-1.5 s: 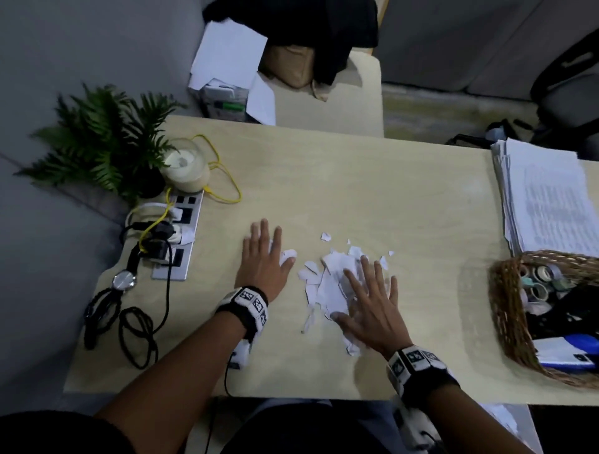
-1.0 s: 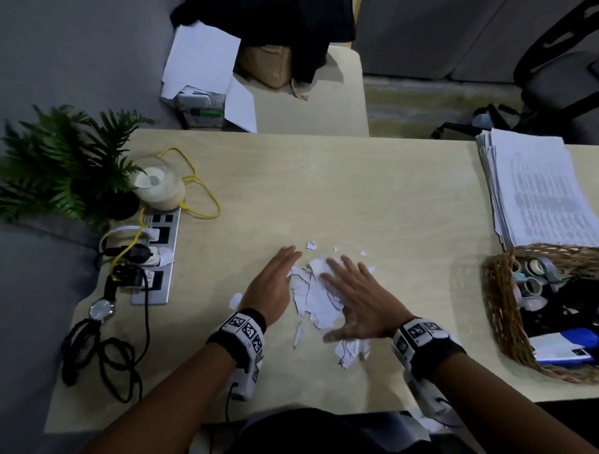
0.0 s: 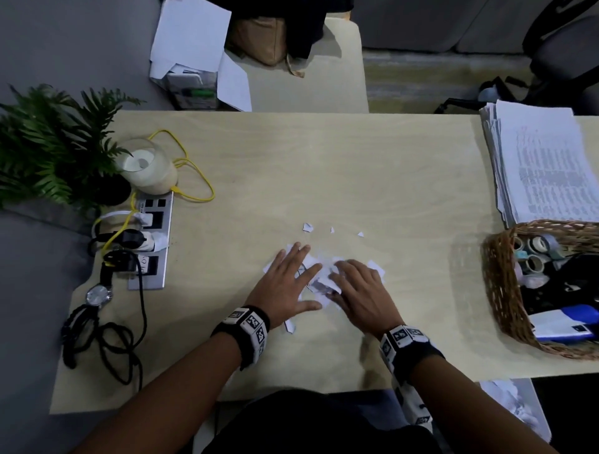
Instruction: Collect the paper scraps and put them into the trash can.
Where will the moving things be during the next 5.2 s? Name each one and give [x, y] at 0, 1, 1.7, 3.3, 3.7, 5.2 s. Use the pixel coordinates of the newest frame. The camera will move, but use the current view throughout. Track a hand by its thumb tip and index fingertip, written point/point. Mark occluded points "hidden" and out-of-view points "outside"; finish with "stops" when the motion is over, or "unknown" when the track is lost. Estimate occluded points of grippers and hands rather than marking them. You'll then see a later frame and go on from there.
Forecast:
pile of torn white paper scraps: [320, 281] [340, 280] [334, 283] [499, 385] [485, 390] hidden
left hand: [320, 301]/[317, 268] [308, 242]/[295, 263] [323, 285]/[315, 264] [498, 378]/[490, 374] [490, 375]/[478, 369] [271, 294]/[274, 283]
right hand: [330, 291]/[333, 277] [376, 252]/[390, 280] [342, 277]/[350, 271] [500, 395]/[497, 397] [473, 396]/[467, 394] [339, 311]/[349, 269]

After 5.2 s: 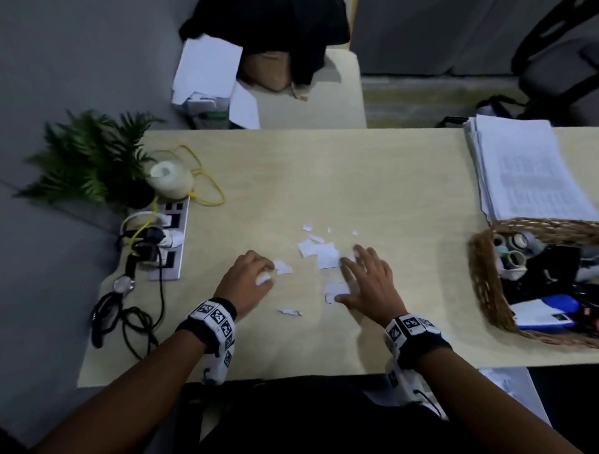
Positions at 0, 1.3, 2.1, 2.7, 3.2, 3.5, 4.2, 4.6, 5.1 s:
handful of white paper scraps: [325, 256] [320, 249] [331, 257] [324, 255] [334, 273] [339, 269] [331, 277] [339, 280] [351, 278]
small bunch of white paper scraps: [271, 272] [265, 279] [261, 274] [279, 243] hidden hidden hidden hidden [301, 226]
left hand: [272, 284]/[274, 275] [263, 282]/[258, 283] [264, 276]/[259, 275] [277, 240]/[285, 239] [293, 231]/[289, 240] [275, 233]/[281, 236] [307, 226]/[307, 227] [298, 221]/[309, 221] [299, 226]/[294, 221]
right hand: [333, 301]/[343, 264] [334, 275]/[318, 266] [302, 282]/[309, 287] [324, 253]/[334, 246] [343, 260]/[340, 260] [346, 235]/[348, 246] [318, 239]/[321, 234] [349, 234]/[347, 241] [383, 224]/[389, 234]

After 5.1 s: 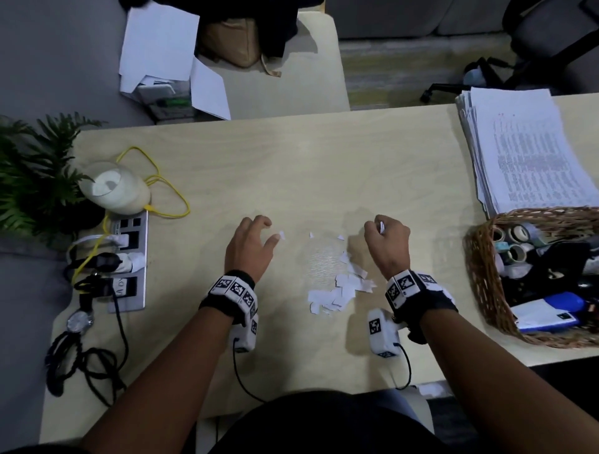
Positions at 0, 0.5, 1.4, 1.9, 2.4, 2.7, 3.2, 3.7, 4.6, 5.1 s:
handful of white paper scraps: [339, 290] [332, 294] [342, 290] [342, 290] [340, 288] [337, 290] [341, 280] [362, 281] [368, 276] [366, 275]
small bunch of white paper scraps: [280, 235] [275, 228] [288, 227] [295, 227] hidden hidden hidden hidden hidden hidden
left hand: [277, 235]/[272, 229] [268, 232]/[274, 231] [314, 234]/[306, 230] [291, 229]/[294, 229] [342, 307]/[326, 283] [329, 303]/[318, 297] [293, 277]/[321, 261] [334, 283]/[331, 278] [323, 268]/[326, 268] [364, 286]/[352, 272]
right hand: [372, 227]/[379, 239] [342, 260]/[351, 257] [341, 239]/[344, 239] [367, 239]/[365, 229] [344, 304]/[357, 271] [350, 305]/[355, 296] [368, 299]/[370, 290] [378, 284]/[379, 297] [391, 282]/[391, 280] [381, 273]/[390, 274]

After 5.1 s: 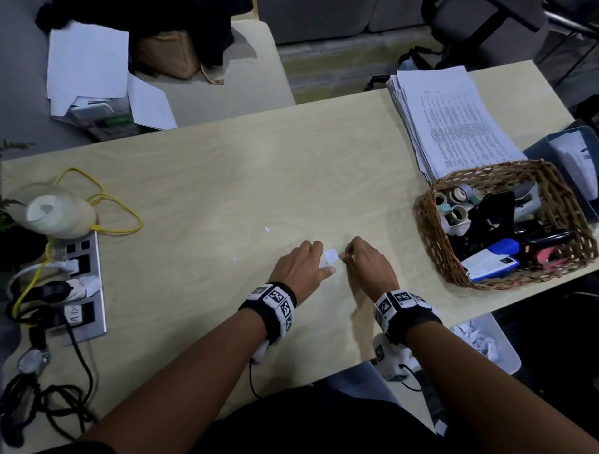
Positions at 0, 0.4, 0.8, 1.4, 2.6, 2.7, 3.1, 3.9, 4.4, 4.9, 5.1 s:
handful of white paper scraps: [330, 258] [334, 256] [357, 266] [376, 269] [353, 261] [340, 260] [304, 277] [295, 270] [302, 245] [293, 259] [287, 261]
small bunch of white paper scraps: hidden hidden [333, 257] [324, 247] [304, 251] [292, 242] [239, 243] [267, 232] [251, 236] [256, 231] [216, 235]
left hand: [328, 267]/[316, 257] [299, 260]/[318, 251] [331, 254]/[326, 251] [326, 248]/[323, 248] [294, 246]/[298, 251] [282, 242]/[286, 245] [244, 245]/[251, 248] [258, 232]/[262, 233] [258, 232]/[261, 229] [251, 232]/[256, 234] [229, 238]/[229, 248]
right hand: [343, 253]/[352, 253] [345, 252]/[353, 258] [350, 265]/[353, 267] [366, 262]/[369, 262] [352, 262]/[351, 260] [341, 265]/[337, 256] [294, 275]/[301, 279] [296, 263]/[299, 266] [290, 247]/[299, 246] [292, 258]/[291, 255] [283, 258]/[290, 252]

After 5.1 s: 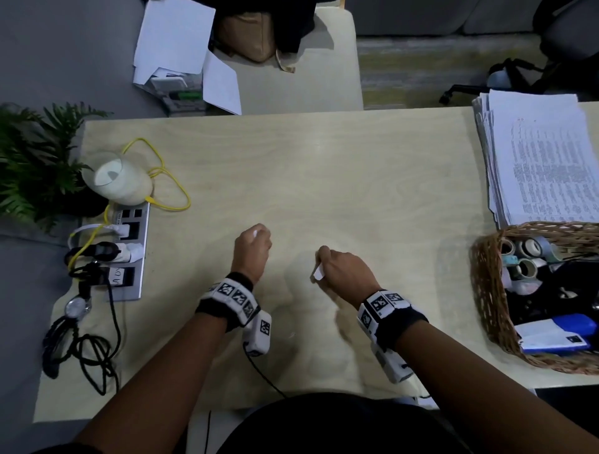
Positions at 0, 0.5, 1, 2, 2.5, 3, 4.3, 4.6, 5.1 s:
handful of white paper scraps: [319, 272] [308, 308] [301, 337] outside [525, 416] hidden hidden hidden hidden
small bunch of white paper scraps: [256, 232] [256, 264] [265, 262] [537, 436] hidden hidden hidden hidden hidden
left hand: [267, 238]/[265, 248] [258, 261]/[260, 256] [260, 264]/[264, 266] [552, 453]/[537, 453] [542, 379]/[510, 381] [549, 430]/[532, 434] [298, 312]/[294, 314] [302, 313]/[301, 312] [306, 306]/[304, 311]
right hand: [315, 270]/[324, 265] [289, 322]/[296, 311] [312, 338]/[302, 328] outside [569, 444]/[537, 434] [545, 402]/[538, 410] [323, 269]/[323, 274] [329, 277]/[326, 274] [347, 265]/[342, 264]

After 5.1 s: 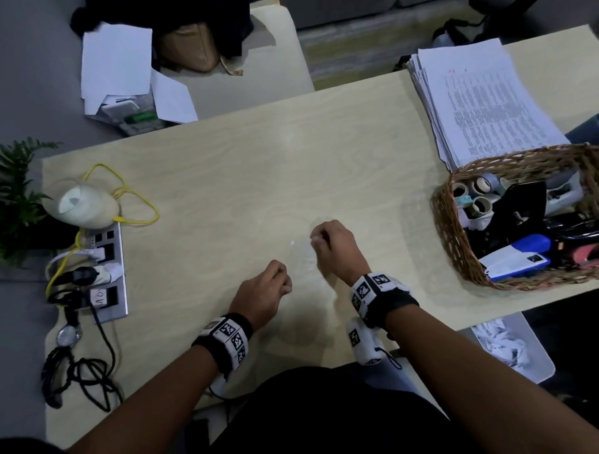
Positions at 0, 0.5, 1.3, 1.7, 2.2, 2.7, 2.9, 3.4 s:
left hand: [287, 286]/[286, 290] [272, 280]/[271, 273] [265, 273]/[272, 271] [295, 242]/[296, 246] [263, 261]/[267, 252] [265, 259]/[270, 254] [305, 260]/[311, 257] [424, 293]/[432, 292]
right hand: [318, 239]/[313, 239] [293, 246]/[295, 249] [330, 234]/[323, 234] [424, 269]/[419, 275] [303, 246]/[300, 243] [312, 326]/[316, 267] [355, 366]/[352, 308] [426, 350]/[408, 349]

